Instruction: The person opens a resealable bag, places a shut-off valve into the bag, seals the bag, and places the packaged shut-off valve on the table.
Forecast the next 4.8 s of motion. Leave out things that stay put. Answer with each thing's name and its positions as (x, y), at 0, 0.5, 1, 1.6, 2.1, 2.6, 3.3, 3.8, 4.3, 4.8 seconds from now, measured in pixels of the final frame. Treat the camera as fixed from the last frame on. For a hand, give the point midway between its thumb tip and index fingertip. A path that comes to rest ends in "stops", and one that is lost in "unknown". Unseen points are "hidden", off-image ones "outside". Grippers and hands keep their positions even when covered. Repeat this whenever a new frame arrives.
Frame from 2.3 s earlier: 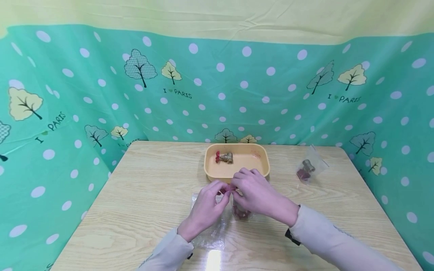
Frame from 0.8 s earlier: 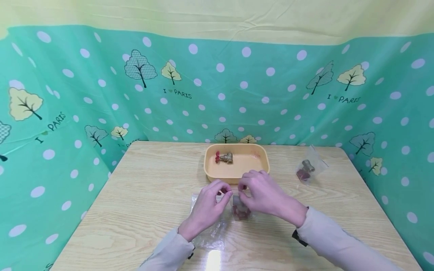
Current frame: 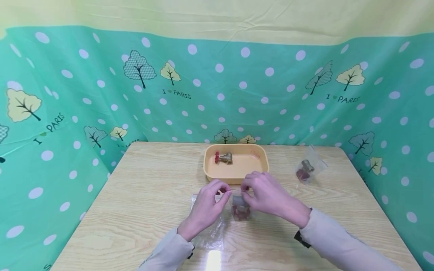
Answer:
right hand: (241, 195) (244, 195) (245, 194) (248, 194) (253, 195) (258, 196) (257, 195) (249, 196) (250, 195) (258, 196)

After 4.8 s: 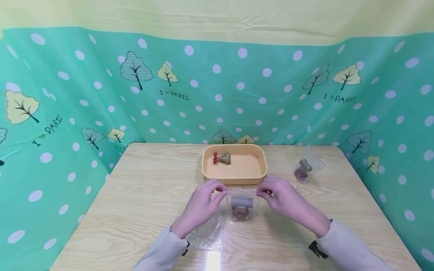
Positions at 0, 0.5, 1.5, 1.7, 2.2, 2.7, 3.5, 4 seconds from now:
clear zip bag containing grey valve with red handwheel: (241, 205) (240, 206) (240, 207) (241, 207) (242, 206) (245, 204) (251, 199) (259, 195)
left hand: (225, 194) (224, 194) (227, 199) (227, 200) (226, 201) (223, 203) stops
right hand: (256, 196) (244, 195) (240, 198) (240, 198) (242, 196) (244, 194) (253, 190) (262, 188)

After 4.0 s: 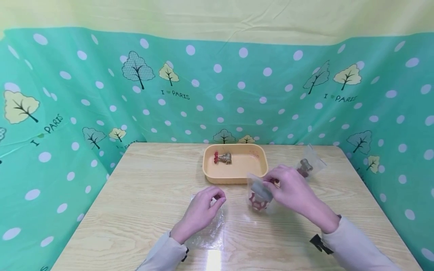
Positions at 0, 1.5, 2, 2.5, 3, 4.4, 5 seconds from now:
clear zip bag containing grey valve with red handwheel: (260, 193) (284, 183) (287, 179) (289, 174) (291, 170) stops
right hand: (263, 186) (289, 172) (294, 166) (295, 161) (296, 157) stops

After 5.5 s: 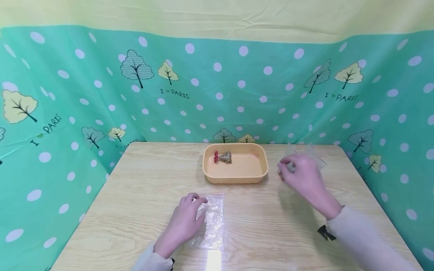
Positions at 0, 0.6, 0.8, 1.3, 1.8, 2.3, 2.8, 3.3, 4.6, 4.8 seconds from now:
empty clear resealable bag: (207, 222) (206, 222) (207, 222) (216, 221) (221, 221) (224, 222) (229, 223) (238, 226) (247, 226) (247, 226)
left hand: (203, 211) (201, 224) (204, 224) (209, 223) (216, 226) (217, 226) (224, 230) (233, 234) (236, 233) (235, 227)
right hand: (279, 166) (250, 217) (248, 222) (246, 226) (244, 228) (246, 227) (250, 224) (255, 214) (260, 211) (261, 211)

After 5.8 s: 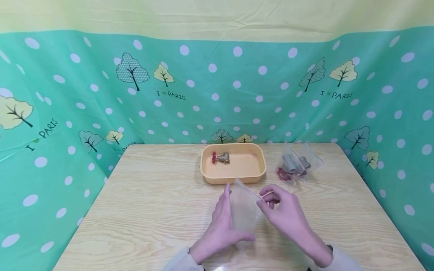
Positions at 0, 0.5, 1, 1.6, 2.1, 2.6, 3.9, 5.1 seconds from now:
empty clear resealable bag: (245, 210) (242, 206) (240, 205) (237, 203) (238, 202) (238, 202) (240, 201) (240, 195)
left hand: (239, 211) (240, 206) (240, 206) (238, 199) (238, 200) (229, 204) (243, 201) (242, 197)
right hand: (257, 201) (251, 200) (246, 200) (244, 204) (241, 205) (247, 207) (246, 197) (236, 199)

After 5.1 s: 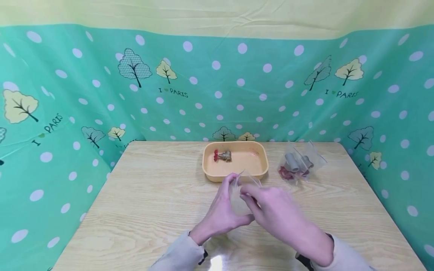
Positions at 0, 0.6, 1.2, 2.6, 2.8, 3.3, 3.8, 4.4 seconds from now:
empty clear resealable bag: (243, 194) (244, 196) (239, 194) (234, 199) stops
left hand: (244, 197) (240, 206) (243, 196) stops
right hand: (239, 199) (244, 192) (235, 212) (249, 141) (245, 138) (236, 138) (227, 147) (225, 158)

